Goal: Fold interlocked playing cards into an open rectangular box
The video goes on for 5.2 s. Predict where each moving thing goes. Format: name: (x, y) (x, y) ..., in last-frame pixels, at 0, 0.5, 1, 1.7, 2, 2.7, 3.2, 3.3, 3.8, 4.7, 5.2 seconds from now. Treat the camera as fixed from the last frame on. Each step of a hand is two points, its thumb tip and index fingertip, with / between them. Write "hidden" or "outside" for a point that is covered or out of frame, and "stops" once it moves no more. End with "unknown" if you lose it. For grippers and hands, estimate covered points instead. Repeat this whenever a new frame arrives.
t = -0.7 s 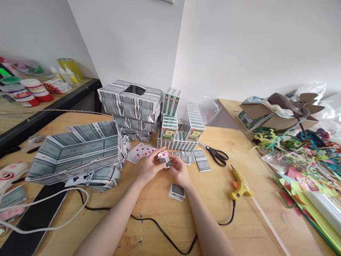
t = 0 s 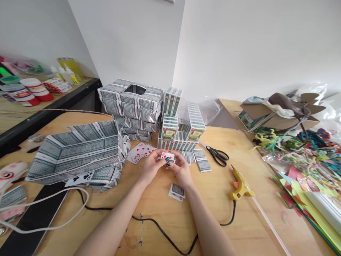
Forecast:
left hand: (167, 159)/(164, 151) (170, 162)/(169, 155) (171, 163)/(169, 159) stops
right hand: (169, 164)/(172, 153) (175, 158)/(173, 154) (174, 158)/(172, 155) (173, 159)/(170, 157) (173, 159)/(169, 157) stops

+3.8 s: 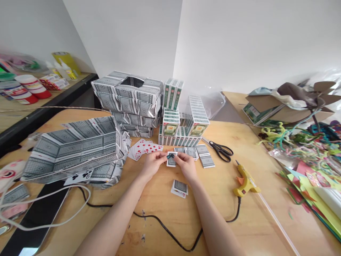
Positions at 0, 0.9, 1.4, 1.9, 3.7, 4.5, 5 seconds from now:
right hand: (174, 157)/(171, 155) (174, 156)/(170, 154) (174, 157)/(170, 156) (173, 158)/(170, 158) (175, 157)/(176, 161) (174, 156)/(178, 162) (176, 155)/(176, 158)

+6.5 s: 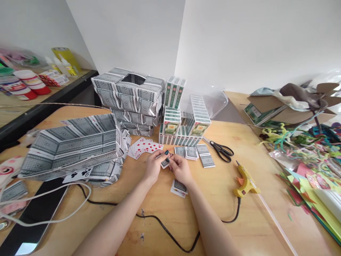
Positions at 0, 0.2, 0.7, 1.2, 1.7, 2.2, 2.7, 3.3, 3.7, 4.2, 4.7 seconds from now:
red-suit playing card with gray patterned back: (166, 161) (165, 161) (171, 151) (170, 153) (171, 157) (169, 158) stops
left hand: (168, 154)/(167, 156) (166, 154)/(165, 157) (169, 155)/(167, 142) (168, 156)/(168, 154) (170, 157)/(167, 162) (168, 154)/(169, 151) (168, 154)/(169, 151) (167, 152)/(167, 156) (165, 153)/(162, 160) stops
right hand: (169, 160)/(171, 166) (167, 161)/(168, 166) (178, 153)/(177, 153) (174, 155)/(176, 157) (176, 154)/(174, 152) (172, 158)/(171, 161) (172, 158)/(172, 163) (169, 159)/(172, 168) (168, 160)/(171, 169) (169, 159)/(172, 168) (170, 159)/(173, 167)

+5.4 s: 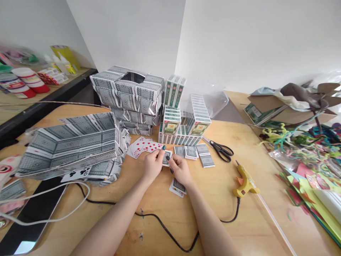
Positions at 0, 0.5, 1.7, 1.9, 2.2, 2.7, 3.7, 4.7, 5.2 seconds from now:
red-suit playing card with gray patterned back: (167, 158) (169, 156) (175, 154) (174, 155) (177, 153) (194, 152) stops
red diamond playing card with gray patterned back: (154, 146) (154, 146) (156, 148) (157, 148) (158, 149) (165, 152) (169, 150) (176, 154) (176, 157)
left hand: (163, 151)/(162, 160) (166, 153)/(162, 164) (160, 154)/(154, 143) (159, 155)/(156, 143) (161, 155)/(159, 145) (166, 157)/(163, 146) (172, 160)/(165, 142) (173, 158)/(172, 152) (172, 158)/(172, 156)
right hand: (169, 158)/(172, 167) (172, 156)/(175, 166) (181, 152)/(185, 164) (179, 153)/(182, 165) (172, 157)/(174, 166) (174, 156)/(174, 148) (177, 153)/(177, 158) (177, 155)/(176, 151) (177, 154)/(174, 153)

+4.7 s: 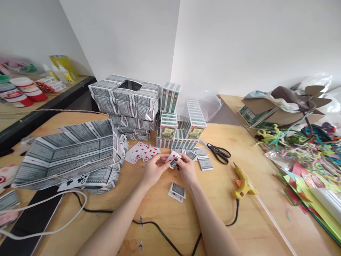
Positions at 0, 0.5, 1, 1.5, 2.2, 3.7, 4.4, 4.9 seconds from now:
left hand: (171, 163)/(170, 157) (170, 163)/(171, 161) (170, 164)/(171, 162) (171, 165)/(171, 164) (169, 163)/(168, 161) (169, 162)/(168, 162) (168, 161)/(168, 163) (165, 159)/(164, 161)
right hand: (175, 159)/(174, 155) (175, 158)/(172, 157) (174, 159)/(173, 158) (174, 159)/(174, 160) (173, 159)/(173, 162) (174, 160)/(175, 166) (173, 159)/(173, 164) (172, 161)/(172, 164)

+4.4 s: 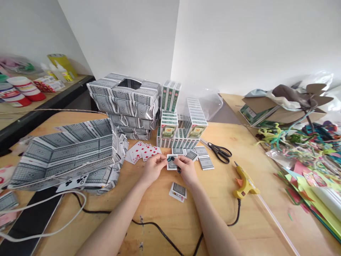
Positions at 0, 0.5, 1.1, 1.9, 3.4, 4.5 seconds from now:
right hand: (174, 159)/(174, 164) (172, 160)/(172, 164) (174, 159)/(171, 160) (175, 158)/(175, 155) (176, 156)/(175, 164) (175, 157)/(174, 169)

